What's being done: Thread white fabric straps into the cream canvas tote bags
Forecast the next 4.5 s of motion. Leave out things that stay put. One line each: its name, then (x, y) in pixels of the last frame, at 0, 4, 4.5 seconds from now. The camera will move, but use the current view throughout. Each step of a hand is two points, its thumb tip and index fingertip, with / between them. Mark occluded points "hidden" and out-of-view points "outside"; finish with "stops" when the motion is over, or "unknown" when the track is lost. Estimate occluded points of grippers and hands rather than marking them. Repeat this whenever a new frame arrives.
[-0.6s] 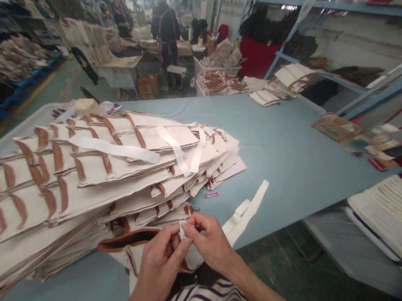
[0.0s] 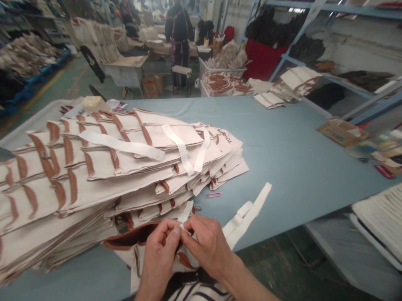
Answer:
white fabric strap: hidden (210, 199) (208, 215)
short white strip: (185, 214) (218, 150) (218, 150)
right hand: (183, 226)/(187, 239) (211, 195)/(191, 208) unknown

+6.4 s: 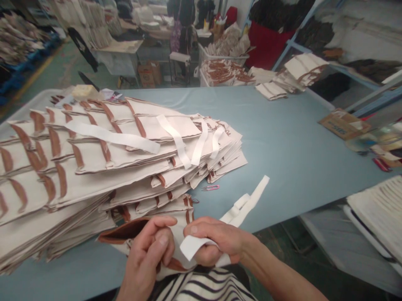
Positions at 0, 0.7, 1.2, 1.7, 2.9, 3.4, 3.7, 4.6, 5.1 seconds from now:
cream canvas tote bag with brown lining: (135, 240) (135, 240) (135, 240) (144, 245) (152, 250) (154, 252) (145, 259) (152, 256) (155, 257)
white fabric strap: (198, 236) (194, 231) (184, 243) (164, 261) (176, 240) (188, 243) (182, 242) (178, 235) (178, 235)
left hand: (169, 229)/(173, 226) (187, 230)/(181, 242) (132, 218)/(152, 217) (98, 220)/(120, 226) (148, 226)/(152, 235) (147, 232)/(154, 238) (154, 232)/(155, 255) (156, 231)/(150, 259) (156, 230)/(149, 259)

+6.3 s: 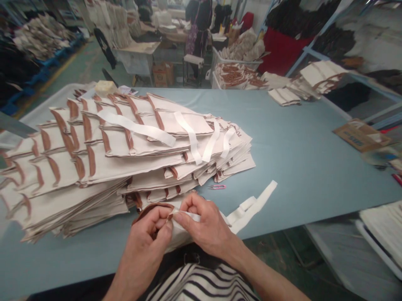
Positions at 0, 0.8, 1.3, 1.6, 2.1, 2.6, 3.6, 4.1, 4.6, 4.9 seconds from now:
cream canvas tote bag with brown lining: (176, 232) (169, 239) (163, 240) (167, 242) (169, 238) (169, 236) (158, 244) (154, 270) (163, 268) (162, 264)
white fabric strap: (188, 217) (184, 233) (180, 224) (183, 221) (183, 218) (183, 218) (152, 264) outside outside (153, 295)
left hand: (176, 220)/(175, 222) (172, 222)/(173, 228) (162, 213)/(165, 213) (168, 217)/(173, 218) (173, 209)/(168, 226) (168, 200)/(169, 213) (148, 231)/(154, 250) (129, 254)/(130, 271) (139, 269)/(148, 285) (139, 269)/(145, 272)
right hand: (174, 213)/(183, 218) (176, 211)/(181, 222) (184, 225)/(198, 237) (182, 226)/(189, 228) (181, 220)/(187, 223) (187, 221)/(197, 237) outside/(112, 202) outside/(152, 259) (115, 275)/(171, 266) (130, 270)/(176, 258)

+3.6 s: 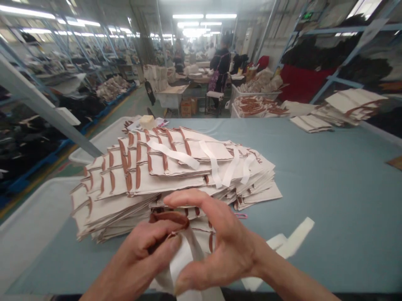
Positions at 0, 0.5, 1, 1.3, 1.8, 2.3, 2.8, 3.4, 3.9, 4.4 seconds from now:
cream canvas tote bag with brown lining: (187, 251) (182, 276) (193, 270) (191, 269) (191, 263) (196, 259) (203, 264) (208, 267) (207, 267) (207, 261)
white fabric strap: (182, 268) outside (183, 297) (184, 293) (198, 299) (202, 290) (205, 296) (203, 294) outside (219, 300)
left hand: (181, 237)/(183, 257) (165, 255)/(162, 273) (173, 268)/(178, 287) (173, 268)/(175, 275) (186, 256)/(175, 289) (188, 262)/(184, 276) (202, 257)/(191, 286) (201, 252)/(189, 271) (201, 265)/(191, 291) (202, 237)/(187, 259)
right hand: (163, 294)/(166, 205) outside/(182, 264) (171, 253)/(200, 271) (171, 262)/(202, 266) (193, 267)/(205, 278) (201, 257)/(203, 265) (204, 260)/(208, 268) (209, 251)/(214, 257) (217, 250)/(217, 255) (194, 265)/(212, 242)

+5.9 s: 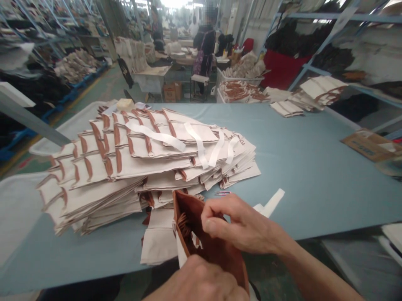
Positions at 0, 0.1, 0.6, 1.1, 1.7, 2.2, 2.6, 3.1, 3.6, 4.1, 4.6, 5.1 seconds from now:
cream canvas tote bag with brown lining: (210, 251) (212, 244) (209, 237) (203, 240) (220, 251) (226, 259) (223, 270) (217, 270) (214, 264) (211, 262) (209, 265) (211, 273)
white fabric strap: hidden hidden outside (222, 283) (264, 277) (242, 280) outside outside (235, 300) (229, 292) (231, 290) outside
left hand: (250, 298)/outside outside (255, 270)/(240, 283) (213, 239)/(191, 252) (188, 219)/(192, 243) (206, 227)/(206, 238) (208, 234)/(215, 242) (211, 237)/(209, 243) (203, 223)/(199, 229) (202, 226)/(192, 229) (199, 229)/(189, 235) (202, 227)/(198, 244)
right hand: (196, 222)/(210, 236) (192, 217)/(209, 231) (195, 215)/(206, 251) (196, 245)/(222, 253) (232, 212)/(243, 227) (226, 190)/(235, 202) (223, 194)/(231, 206) (218, 197)/(228, 209) (220, 195)/(232, 206) (220, 196)/(232, 207) (216, 205)/(216, 213) (211, 227)/(212, 238)

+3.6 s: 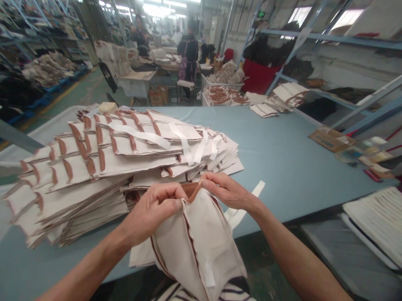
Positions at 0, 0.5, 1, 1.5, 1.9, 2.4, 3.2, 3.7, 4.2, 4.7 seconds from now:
cream canvas tote bag with brown lining: (193, 238) (191, 237) (189, 239) (189, 243) (188, 242) (187, 245) (177, 245) (177, 243) stops
white fabric strap: (210, 263) (206, 258) (207, 256) (209, 261) (207, 262) (201, 261) (192, 260) (191, 258) (190, 260) (194, 262)
left hand: (183, 204)/(180, 212) (183, 207)/(174, 212) (180, 210)/(171, 218) (182, 207)/(179, 224) (182, 212)/(178, 232) (171, 211)/(172, 221) (160, 212)/(153, 225) (160, 210)/(166, 217) (150, 229)/(168, 218) (143, 231)/(170, 224)
right hand: (199, 181)/(210, 192) (199, 182)/(211, 192) (195, 190)/(196, 197) (188, 205)/(190, 214) (195, 207)/(192, 215) (187, 204)/(185, 210) (169, 216)/(174, 218) (171, 211)/(173, 217) (167, 222)/(171, 224) (163, 214)/(171, 229)

